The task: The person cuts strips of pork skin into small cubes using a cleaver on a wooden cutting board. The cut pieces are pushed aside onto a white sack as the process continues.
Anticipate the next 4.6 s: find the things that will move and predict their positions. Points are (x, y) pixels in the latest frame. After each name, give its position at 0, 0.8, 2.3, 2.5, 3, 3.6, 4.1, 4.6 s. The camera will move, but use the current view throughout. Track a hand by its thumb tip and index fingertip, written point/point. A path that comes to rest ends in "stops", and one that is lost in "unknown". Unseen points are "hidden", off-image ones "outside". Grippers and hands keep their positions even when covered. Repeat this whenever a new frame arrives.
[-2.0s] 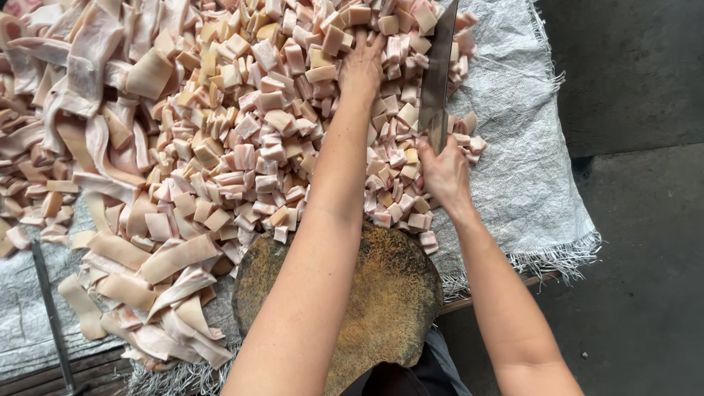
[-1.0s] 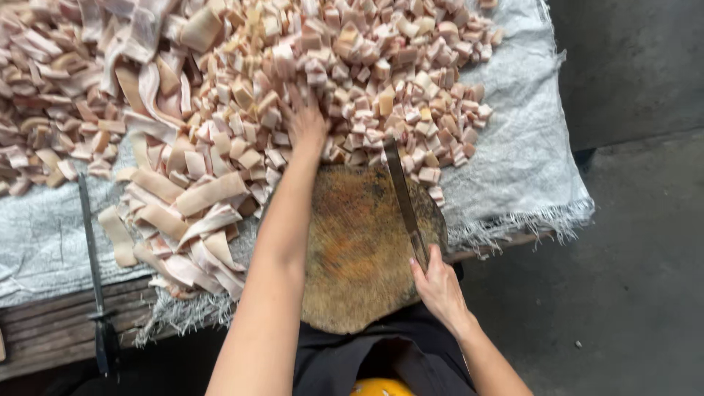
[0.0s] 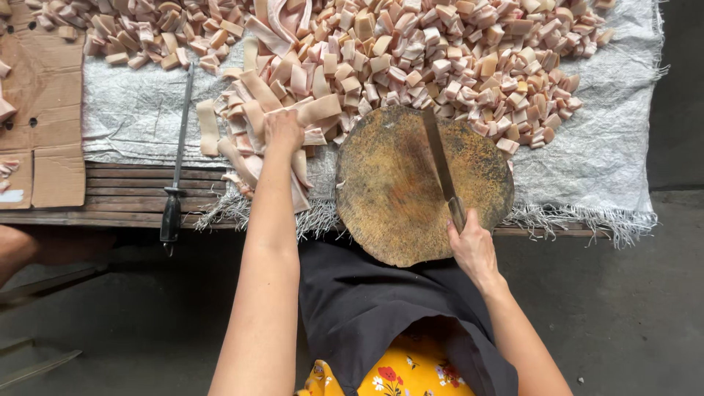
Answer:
cleaver: (442, 171) (457, 164) (433, 154) (456, 124) (448, 126) (444, 125) (425, 165) (433, 129)
short wide pork skin strip: (313, 111) (396, 168) (393, 181) (396, 180) (398, 178) (398, 177) (397, 182) (401, 173)
left hand: (299, 128)/(294, 114) (382, 173)/(385, 171) (378, 178)/(375, 173) (381, 179)/(378, 175) (388, 177)/(385, 173) (390, 175)/(387, 170) (386, 176)/(386, 164) (399, 185)/(389, 164)
right hand: (450, 221)/(464, 217) (459, 214)/(467, 211) (447, 208)/(459, 208) (448, 206)/(458, 202) (451, 206)/(461, 202) (449, 206)/(458, 202) (438, 219)/(448, 219) (438, 212)/(449, 202)

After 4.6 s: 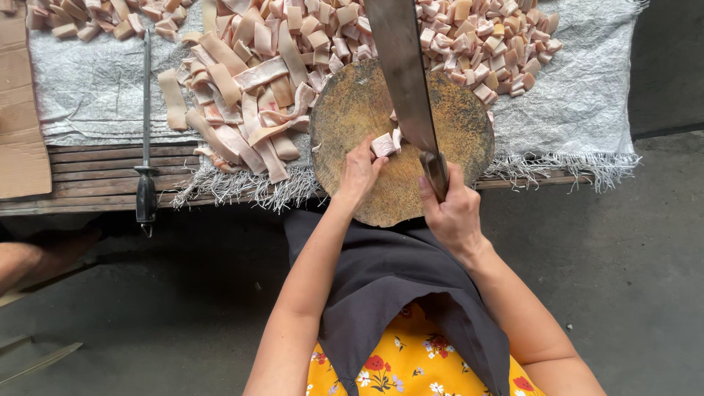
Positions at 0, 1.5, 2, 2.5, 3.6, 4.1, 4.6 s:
cleaver: (411, 93) (440, 132) (434, 113) (406, 125) (385, 141) (370, 145) (378, 138)
narrow pork skin strip: (277, 129) (287, 137) (382, 147) (375, 149) (372, 157) (370, 158) hidden
pale pink pork skin strip: (298, 109) (298, 109) (298, 109) (298, 109) (298, 109) (298, 109) (288, 119)
left hand: (382, 158)/(370, 136) (294, 141)/(296, 138) (352, 156)/(351, 153) (349, 160)/(347, 159) (359, 157)/(358, 154) (362, 156)/(361, 153) (275, 134)/(276, 125)
right hand: (422, 182)/(433, 170) (442, 181)/(450, 188) (448, 180)/(459, 172) (426, 181)/(438, 177) (407, 189)/(420, 187) (395, 192)/(410, 186) (406, 203)/(417, 195)

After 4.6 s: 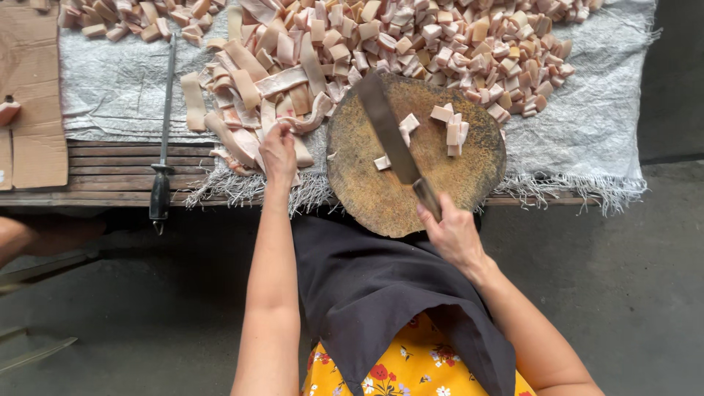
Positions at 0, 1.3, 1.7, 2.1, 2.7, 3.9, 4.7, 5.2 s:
cleaver: (395, 143) (437, 128) (416, 142) (456, 92) (441, 98) (422, 108) (376, 164) (448, 145)
pale pink pork skin strip: (309, 120) (397, 152) (393, 161) (391, 155) (389, 157) (394, 161) hidden hidden
left hand: (291, 135)/(293, 126) (360, 157)/(357, 155) (360, 161)/(357, 156) (364, 160)/(361, 156) (369, 159)/(366, 155) (378, 157)/(378, 150) (290, 131)/(290, 125) (275, 105)/(268, 74)
right hand: (420, 207)/(429, 200) (451, 193)/(463, 189) (432, 191)/(446, 187) (447, 183)/(457, 183) (437, 185)/(447, 182) (432, 191)/(441, 185) (409, 218)/(417, 213) (454, 199)/(467, 201)

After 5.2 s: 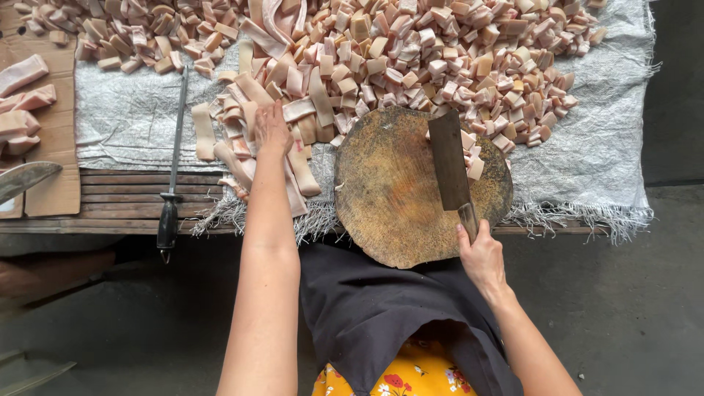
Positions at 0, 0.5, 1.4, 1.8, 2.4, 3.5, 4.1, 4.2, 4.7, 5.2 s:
cleaver: (452, 173) (455, 167) (444, 165) (424, 169) (415, 171) (409, 155) (427, 137) (431, 128) (421, 164) (393, 200)
whitish wide pork skin strip: (295, 110) (312, 129) (399, 183) (402, 185) (394, 190) (401, 184) (400, 184) (401, 183) (393, 188) hidden
left hand: (283, 130)/(277, 101) (312, 143)/(305, 129) (367, 183)/(365, 178) (368, 186)/(367, 182) (369, 185)/(367, 180) (379, 181)/(379, 176) (386, 180)/(385, 176) (387, 180)/(385, 177) (381, 179)/(380, 175) (278, 189)/(269, 184)
right hand: (459, 226)/(472, 227) (459, 221)/(473, 220) (456, 220)/(468, 212) (440, 219)/(453, 212) (430, 220)/(445, 214) (427, 220)/(440, 211) (443, 214)/(454, 205) (439, 217)/(449, 208) (435, 223)/(444, 220) (423, 244)/(433, 237)

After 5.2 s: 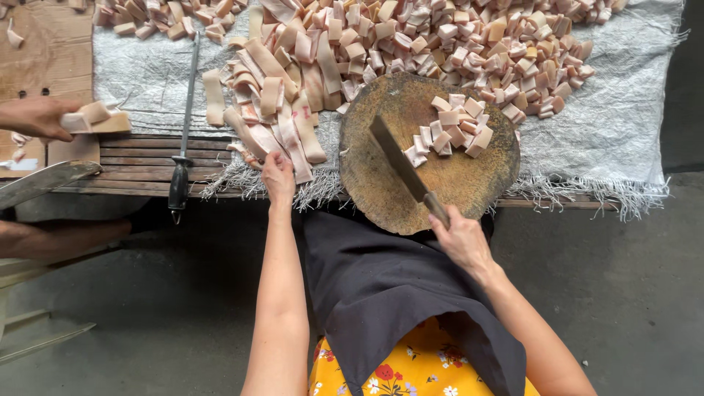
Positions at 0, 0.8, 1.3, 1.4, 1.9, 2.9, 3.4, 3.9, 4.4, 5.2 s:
cleaver: (405, 171) (459, 144) (462, 140) (460, 137) (455, 110) (422, 139) (419, 135) (465, 97) (438, 132) (442, 112)
long pink pork skin strip: (293, 141) (286, 127) (408, 113) (419, 142) (403, 153) (398, 158) (402, 157) (411, 153) (389, 160) (397, 156)
left hand: (290, 160)/(282, 155) (292, 147)/(285, 142) (376, 131)/(381, 133) (391, 150)/(387, 150) (374, 164)/(365, 161) (378, 162)/(371, 159) (387, 159)/(381, 156) (402, 154)/(395, 152) (371, 161)/(365, 155) (384, 156)/(381, 152)
right hand: (433, 215)/(443, 210) (465, 194)/(479, 198) (464, 192)/(475, 195) (464, 193)/(474, 195) (465, 186)/(476, 180) (439, 190)/(454, 191) (438, 192)/(453, 189) (459, 186)/(469, 184) (448, 186)/(458, 189) (453, 185)/(465, 182)

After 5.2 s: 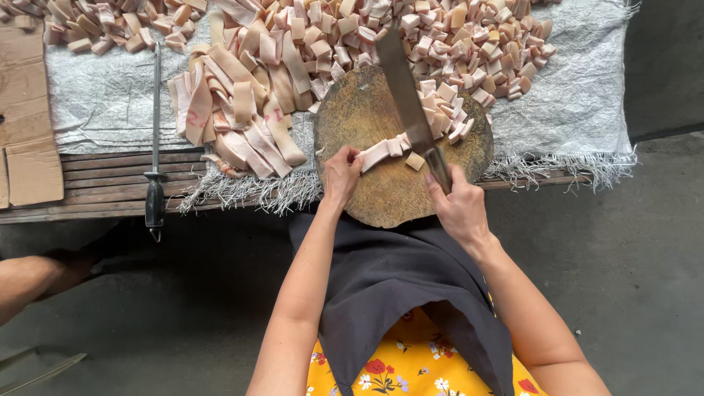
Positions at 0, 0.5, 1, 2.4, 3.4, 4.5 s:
cleaver: (410, 108) (395, 134) (381, 148) (426, 132) (419, 136) (397, 144)
tan pork skin strip with red mark: (283, 133) (283, 133) (283, 133) (256, 141) (370, 162) (374, 162)
left hand: (360, 156)/(357, 153) (361, 154)/(361, 150) (365, 152)/(363, 144) (261, 147)/(261, 132) (333, 173)/(331, 163) (340, 171)/(340, 165)
right hand: (428, 180)/(440, 175) (417, 188)/(429, 183) (407, 194)/(422, 192) (440, 184)/(454, 186) (438, 189)/(449, 183) (419, 193)/(434, 187)

